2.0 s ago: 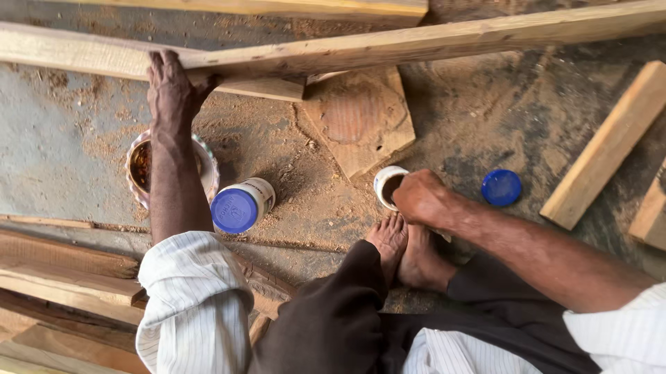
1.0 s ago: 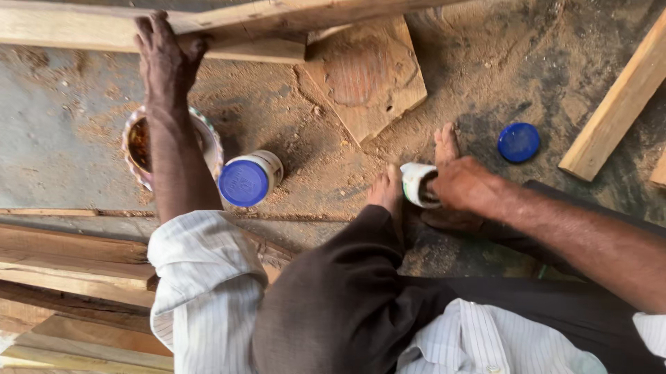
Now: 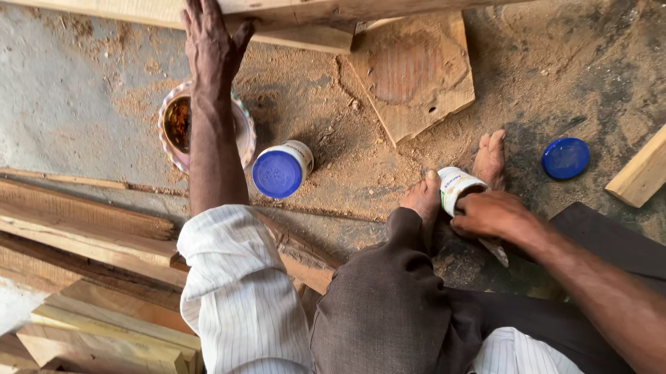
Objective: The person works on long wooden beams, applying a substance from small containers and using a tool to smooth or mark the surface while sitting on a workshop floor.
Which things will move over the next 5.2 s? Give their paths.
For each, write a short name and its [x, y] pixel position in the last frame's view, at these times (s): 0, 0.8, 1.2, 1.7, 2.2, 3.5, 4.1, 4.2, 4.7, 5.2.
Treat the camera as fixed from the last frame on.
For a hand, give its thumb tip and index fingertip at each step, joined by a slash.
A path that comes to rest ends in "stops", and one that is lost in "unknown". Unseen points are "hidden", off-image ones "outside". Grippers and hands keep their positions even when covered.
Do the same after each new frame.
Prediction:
long wooden beam: [364, 7] [374, 5] [428, 4] outside outside outside outside outside outside outside
flat metal putty blade: [494, 248] hidden hidden [543, 151] [378, 8] [367, 5] [355, 2] outside [336, 16] [320, 41]
left hand: [253, 21]/outside [257, 26]/outside [261, 31]/outside [251, 22]/outside [255, 40]/[209, 4] [261, 35]/outside [261, 38]/[206, 1] [258, 38]/[206, 2] [260, 36]/[208, 3] [263, 40]/outside
right hand: [455, 223]/[463, 211] [471, 216]/[475, 209] [499, 212]/[473, 196] [534, 140]/[485, 136] [369, 38]/outside [378, 33]/[359, 6] [371, 22]/outside [363, 7]/outside [348, 44]/[335, 6] [335, 77]/[319, 34]

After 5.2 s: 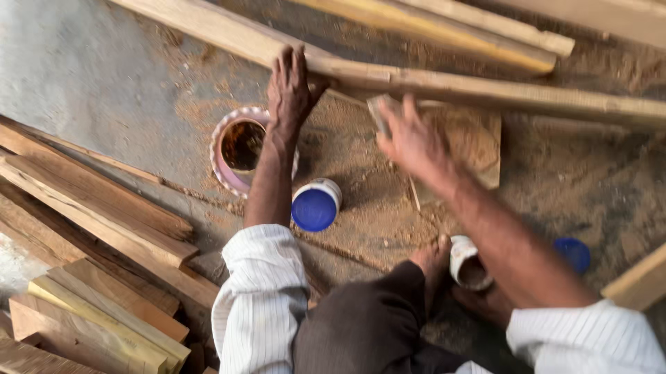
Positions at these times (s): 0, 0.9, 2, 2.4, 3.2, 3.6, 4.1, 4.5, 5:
long wooden beam: [484, 92] [463, 103] [534, 116] [499, 111] [502, 115] [520, 118] [558, 123] [513, 114] [518, 113]
flat metal putty blade: [382, 116] [489, 114] [463, 82] [497, 128] [431, 126] [443, 111] [471, 102] [457, 130] [469, 122]
left hand: [329, 96]/[300, 54] [329, 98]/[298, 58] [329, 97]/[298, 59] [329, 93]/[299, 57] [327, 79]/[302, 80] [322, 76]/[302, 77] [323, 73]/[304, 76] [323, 70]/[303, 74] [317, 79]/[297, 72]
right hand: [385, 148]/[383, 111] [497, 131]/[485, 112] [446, 82]/[446, 72] [496, 152]/[493, 117] [420, 141]/[446, 102] [448, 145]/[457, 104] [499, 116]/[467, 95] [443, 130]/[467, 99] [467, 151]/[477, 113]

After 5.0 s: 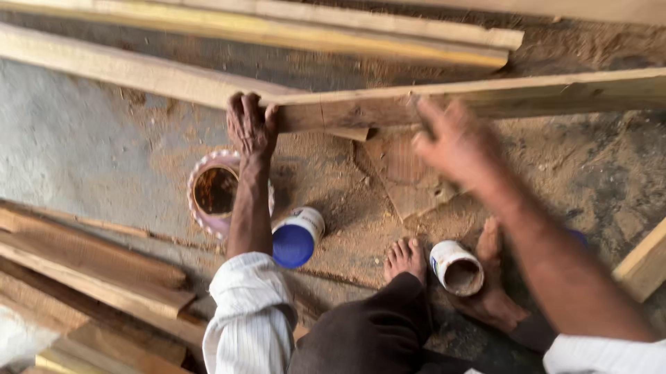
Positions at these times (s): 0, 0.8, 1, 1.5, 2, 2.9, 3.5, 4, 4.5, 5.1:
long wooden beam: [473, 98] [479, 105] [466, 108] [461, 103] [489, 105] [477, 105] [444, 103] [450, 104] [497, 107] [456, 106]
flat metal putty blade: [423, 118] [428, 117] [408, 135] [398, 121] [407, 100] [405, 105] [359, 127] [358, 104] [412, 104] [395, 130]
left hand: [274, 105]/[255, 102] [275, 102]/[258, 104] [277, 103]/[259, 102] [276, 99]/[261, 103] [275, 98]/[261, 102] [272, 99]/[256, 98] [277, 96]/[261, 97] [276, 90]/[260, 90] [275, 98]/[258, 99] [273, 99]/[258, 101]
right hand: [426, 146]/[428, 108] [425, 141]/[425, 106] [392, 135]/[418, 93] [385, 138]/[405, 95] [435, 113]/[404, 91] [418, 113]/[409, 94] [360, 144]/[362, 99] [366, 124]/[363, 91] [425, 132]/[416, 96] [385, 138]/[408, 104]

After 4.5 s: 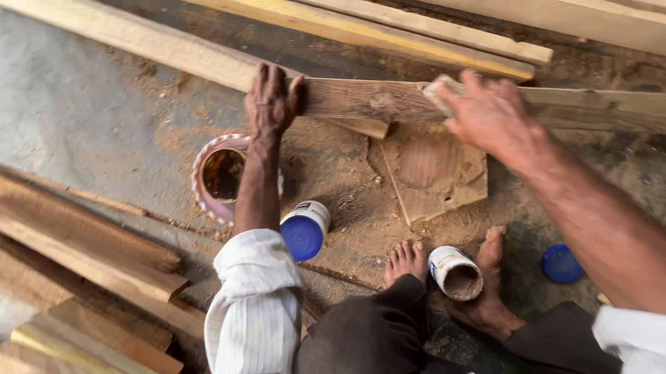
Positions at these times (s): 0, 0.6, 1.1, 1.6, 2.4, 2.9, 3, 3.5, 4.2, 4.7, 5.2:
long wooden beam: [531, 106] [487, 101] [490, 99] [469, 101] [500, 106] [491, 103] [493, 98] [406, 107] [472, 111] [462, 110] [403, 108]
flat metal putty blade: [444, 95] [422, 121] [410, 102] [499, 106] [466, 134] [369, 150] [365, 139] [437, 105] [422, 127] [402, 149] [425, 102]
left hand: [298, 75]/[280, 74] [297, 76]/[280, 77] [293, 78]/[276, 78] [293, 77]/[274, 75] [293, 80]/[273, 79] [295, 87]/[273, 79] [297, 89]/[275, 80] [303, 116]/[269, 83] stops
right hand: [454, 125]/[449, 86] [410, 128]/[440, 94] [420, 134]/[425, 93] [507, 133]/[505, 89] [459, 133]/[476, 116] [376, 117]/[382, 118] [362, 128]/[372, 122] [461, 123]/[428, 103] [421, 152]/[421, 107] [415, 157]/[405, 130] [446, 93]/[428, 78]

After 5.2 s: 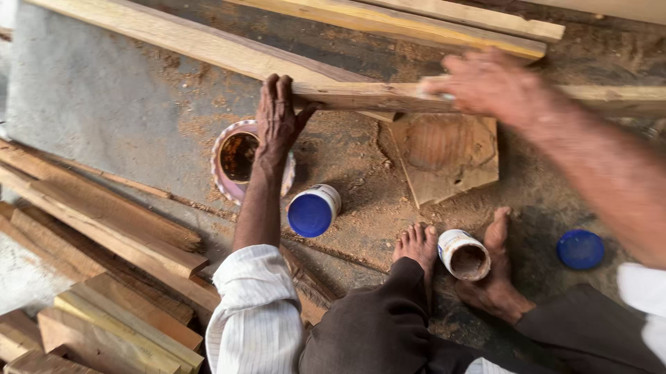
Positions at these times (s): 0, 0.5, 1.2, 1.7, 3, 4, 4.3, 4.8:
long wooden beam: [416, 98] [542, 96] [424, 99] [469, 98] [489, 96] [450, 96] [499, 92] [526, 101]
flat metal putty blade: [437, 90] [454, 100] [453, 104] [559, 87] [417, 124] [478, 89] [507, 112] [439, 98]
right hand: [458, 81]/[440, 66] [472, 130]/[451, 91] [461, 131]/[444, 96] [536, 97]/[513, 92] [410, 151]/[426, 108] [495, 103]/[481, 80] [493, 124]/[503, 104] [461, 96]/[439, 87]

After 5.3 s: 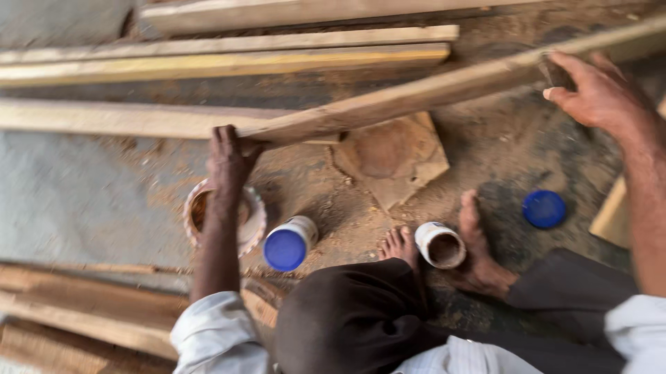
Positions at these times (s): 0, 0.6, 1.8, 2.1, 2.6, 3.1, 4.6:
long wooden beam: [442, 88] [461, 80] [477, 85] [465, 87] [462, 87] [449, 76] [434, 80]
flat metal putty blade: [554, 75] [517, 100] [523, 80] [525, 75] [567, 79] [505, 73] [509, 92]
left hand: [265, 148]/[231, 126] [256, 150]/[224, 134] [261, 157]/[226, 142] [262, 156]/[227, 143] [259, 153]/[224, 139] [254, 147]/[221, 129] [250, 143]/[220, 128]
right hand: [549, 95]/[564, 52] [503, 90]/[528, 54] [459, 128]/[469, 109] [538, 95]/[512, 70] [598, 94]/[565, 75] [505, 57]/[501, 58] [503, 87]/[532, 49]

